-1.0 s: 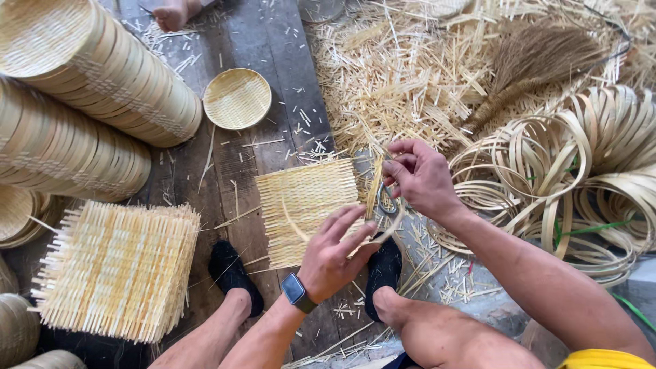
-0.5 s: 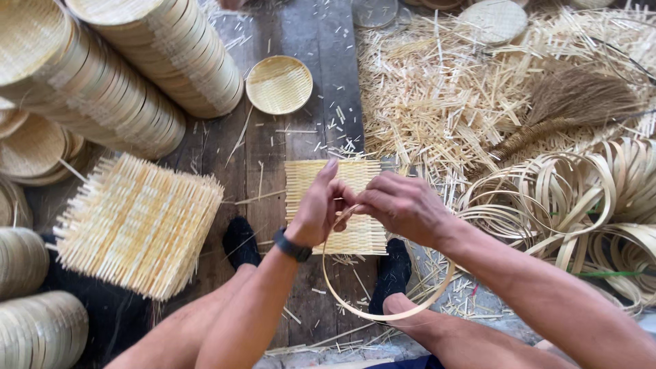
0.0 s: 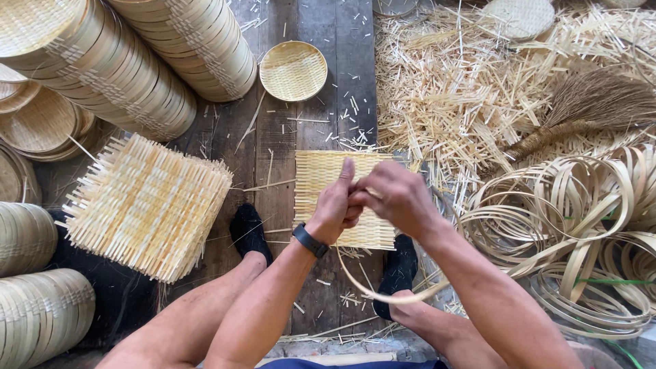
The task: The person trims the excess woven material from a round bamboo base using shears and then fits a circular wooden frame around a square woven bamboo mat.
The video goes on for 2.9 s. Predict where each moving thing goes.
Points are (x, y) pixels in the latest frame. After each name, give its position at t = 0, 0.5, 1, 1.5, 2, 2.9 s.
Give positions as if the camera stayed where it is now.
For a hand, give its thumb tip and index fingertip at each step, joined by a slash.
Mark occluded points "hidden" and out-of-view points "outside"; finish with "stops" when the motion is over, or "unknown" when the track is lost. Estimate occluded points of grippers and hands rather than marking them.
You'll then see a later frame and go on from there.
thin bamboo hoop: (397, 242) (365, 201) (357, 183) (347, 191) (344, 200) (346, 202)
left hand: (345, 160)/(353, 198) (323, 153)/(327, 169) (299, 150)/(303, 168) (302, 175)/(299, 174) (309, 197)/(305, 191) (309, 201)/(302, 197)
right hand: (356, 191)/(361, 180) (419, 163)/(404, 176) (422, 165)/(409, 188) (388, 186)/(391, 181) (381, 191)/(386, 189) (383, 191)/(388, 190)

